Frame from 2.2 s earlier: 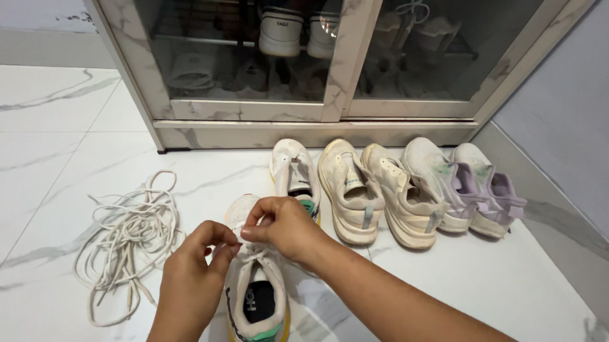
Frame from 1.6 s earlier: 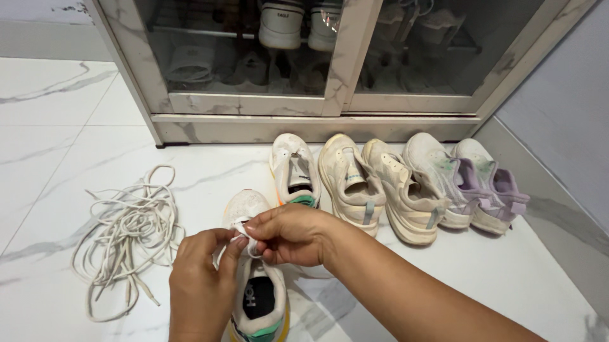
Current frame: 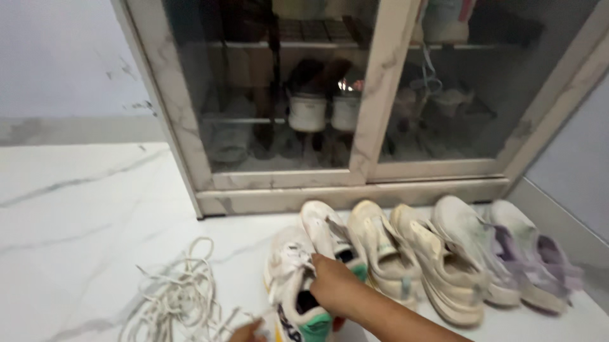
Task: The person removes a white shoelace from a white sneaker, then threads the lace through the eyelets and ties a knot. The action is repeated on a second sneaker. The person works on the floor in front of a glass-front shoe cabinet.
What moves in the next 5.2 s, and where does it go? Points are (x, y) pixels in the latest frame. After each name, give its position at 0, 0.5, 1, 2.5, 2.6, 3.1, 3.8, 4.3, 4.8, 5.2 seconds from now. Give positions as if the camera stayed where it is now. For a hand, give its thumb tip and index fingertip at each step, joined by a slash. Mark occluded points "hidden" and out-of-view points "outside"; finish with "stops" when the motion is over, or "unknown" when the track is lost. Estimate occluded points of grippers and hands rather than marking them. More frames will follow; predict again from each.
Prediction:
white laced sneaker with green heel and yellow sole: (297, 288) (281, 252) (278, 256) (292, 253) stops
white unlaced sneaker with green heel and yellow sole: (331, 237) (331, 237) (331, 237) (335, 250) (337, 251) (337, 315) (343, 333) stops
white flat shoelace: hidden hidden hidden (235, 295) (238, 299) (264, 283) (321, 258) (320, 262) (308, 272) (304, 269)
right hand: (324, 288)/(313, 262) (303, 247)/(298, 233) (297, 245)/(290, 229) (334, 249)/(337, 251) (336, 254)/(340, 257) (322, 336)/(321, 333) (433, 209)/(425, 199) (336, 244)/(337, 245) (307, 282)/(294, 259) (331, 273)/(321, 272)

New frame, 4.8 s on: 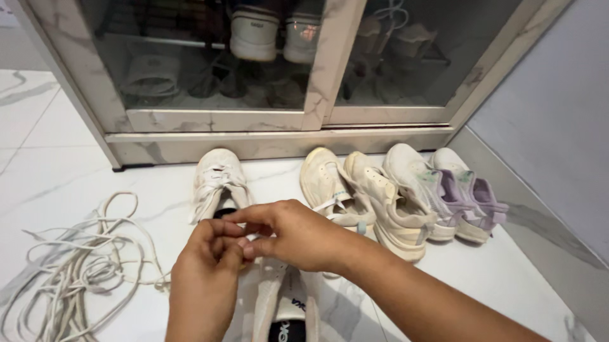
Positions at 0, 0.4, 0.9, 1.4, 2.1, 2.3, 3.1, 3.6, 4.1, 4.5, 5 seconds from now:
white unlaced sneaker with green heel and yellow sole: (284, 302) (284, 302) (314, 328) (296, 317) (289, 314) (297, 318) (317, 328) (319, 327) (291, 312) (293, 336) (313, 338)
white flat shoelace: (249, 237) (245, 234) (273, 236) (274, 238) (272, 236) (276, 238) (275, 238) (271, 238) (278, 239) (279, 240) (274, 237)
left hand: (240, 241)/(240, 235) (270, 276)/(264, 257) (308, 319)/(278, 316) (291, 322)/(263, 302) (285, 317)/(256, 300) (279, 312)/(253, 296) (291, 302)/(240, 289) (277, 299)/(249, 260) (257, 310)/(228, 284) (264, 304)/(248, 283) (274, 301)/(245, 285)
right hand: (248, 250)/(231, 224) (276, 235)/(264, 235) (299, 292)/(298, 292) (288, 302)/(286, 296) (278, 297)/(274, 297) (271, 305)/(267, 304) (267, 306)/(256, 300) (287, 282)/(272, 250) (281, 310)/(284, 311) (290, 305)/(282, 282) (276, 303)/(278, 296)

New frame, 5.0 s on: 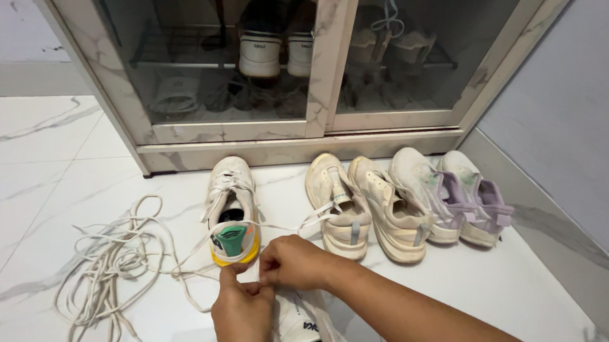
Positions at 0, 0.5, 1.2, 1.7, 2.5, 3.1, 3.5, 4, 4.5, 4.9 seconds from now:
white unlaced sneaker with green heel and yellow sole: (298, 314) (299, 312) (277, 296) (281, 301) (305, 307) (307, 312) (299, 300) stops
white flat shoelace: (269, 226) (273, 228) (269, 227) (275, 227) (250, 246) (257, 236) (285, 232) (264, 198) (262, 209) (271, 228)
left hand: (269, 283)/(244, 269) (270, 283)/(231, 262) (262, 284)/(237, 262) (261, 283)/(242, 257) (275, 261)/(264, 258) (258, 251)/(268, 267) (264, 242)/(263, 230) (196, 247)/(210, 248) (186, 250)/(175, 240) (254, 224)/(268, 226)
right hand: (268, 284)/(271, 278) (273, 286)/(267, 284) (278, 288)/(279, 288) (272, 289)/(275, 289) (284, 215)/(279, 229) (278, 275)/(273, 269) (306, 200)/(299, 203) (336, 157)/(325, 156) (350, 151)/(341, 139) (286, 215)/(285, 202)

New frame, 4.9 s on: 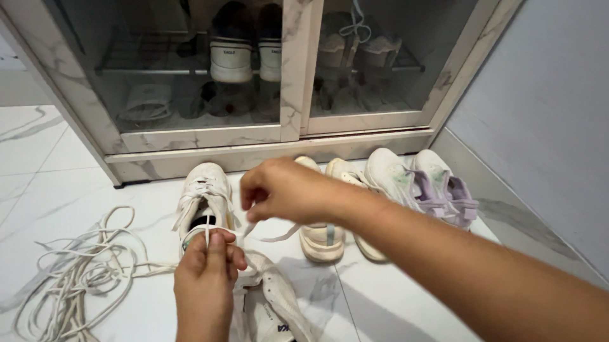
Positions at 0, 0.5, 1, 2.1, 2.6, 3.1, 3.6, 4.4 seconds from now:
white unlaced sneaker with green heel and yellow sole: (266, 306) (266, 306) (266, 306) (266, 306) (266, 306) (266, 306) (266, 306) (258, 297)
white flat shoelace: (236, 236) (219, 226) (210, 216) (224, 226) (228, 185) (213, 269) (216, 255) (198, 272)
left hand: (220, 232)/(236, 234) (144, 270)/(159, 267) (154, 274)/(151, 263) (121, 293)/(142, 288) (160, 248)/(176, 235) (225, 259)/(232, 268) (225, 252)/(239, 262) (252, 298)/(244, 286)
right hand: (250, 222)/(249, 209) (262, 204)/(263, 205) (270, 158)/(285, 168) (323, 146)/(317, 154) (337, 56)/(323, 45) (234, 275)/(230, 276) (232, 266)/(224, 251) (259, 275)/(259, 272)

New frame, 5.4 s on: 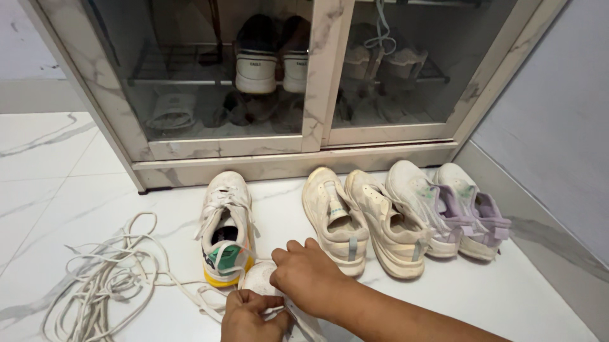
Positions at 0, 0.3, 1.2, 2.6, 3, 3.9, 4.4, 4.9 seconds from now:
white unlaced sneaker with green heel and yellow sole: (284, 315) (293, 319) (300, 319) (311, 327) (321, 331) (329, 334) (320, 332) (310, 329)
white flat shoelace: (226, 280) (228, 280) (242, 274) (241, 290) (240, 297) (271, 269) (293, 272) (306, 268)
left hand: (289, 315)/(278, 297) (286, 313)/(277, 297) (284, 306)/(277, 298) (293, 301)/(287, 298) (298, 308)/(294, 294) (304, 299)/(302, 283) (302, 302)/(298, 294) (292, 296)/(295, 288)
right hand: (288, 287)/(284, 293) (298, 289)/(294, 293) (292, 290)/(295, 284) (297, 300)/(307, 291) (303, 297)/(313, 292) (309, 289)/(310, 284) (324, 298)/(323, 290) (333, 226)/(333, 226)

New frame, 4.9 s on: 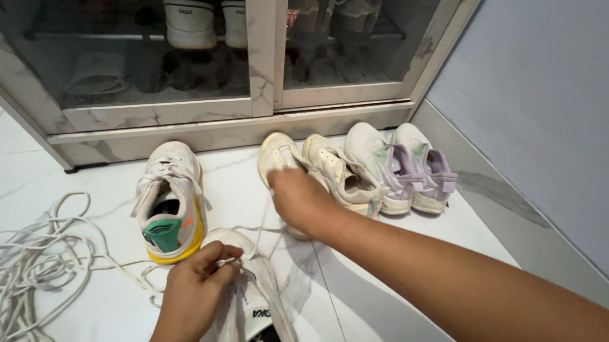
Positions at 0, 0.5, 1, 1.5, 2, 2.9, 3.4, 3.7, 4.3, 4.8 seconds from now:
white unlaced sneaker with green heel and yellow sole: (248, 299) (248, 294) (246, 302) (227, 298) (227, 298) (227, 298) (244, 289) (238, 281) (235, 298) (243, 317)
white flat shoelace: (249, 237) (237, 178) (207, 231) (192, 243) (191, 223) (164, 194) (179, 220) (131, 122) (199, 275) (215, 275)
left hand: (235, 267)/(239, 259) (225, 245)/(228, 250) (211, 216)/(210, 224) (173, 202)/(170, 205) (182, 178)/(186, 186) (119, 171)/(171, 151) (254, 268)/(227, 231) (251, 273)/(218, 230) (183, 283)/(194, 309) (207, 282)/(187, 266)
right hand: (278, 192)/(278, 192) (214, 152)/(194, 144) (218, 276)/(230, 257) (201, 227)/(215, 245) (189, 203)/(181, 192) (166, 198)/(168, 195) (144, 163)/(139, 162) outside (199, 197)/(198, 212) (221, 302)/(241, 263)

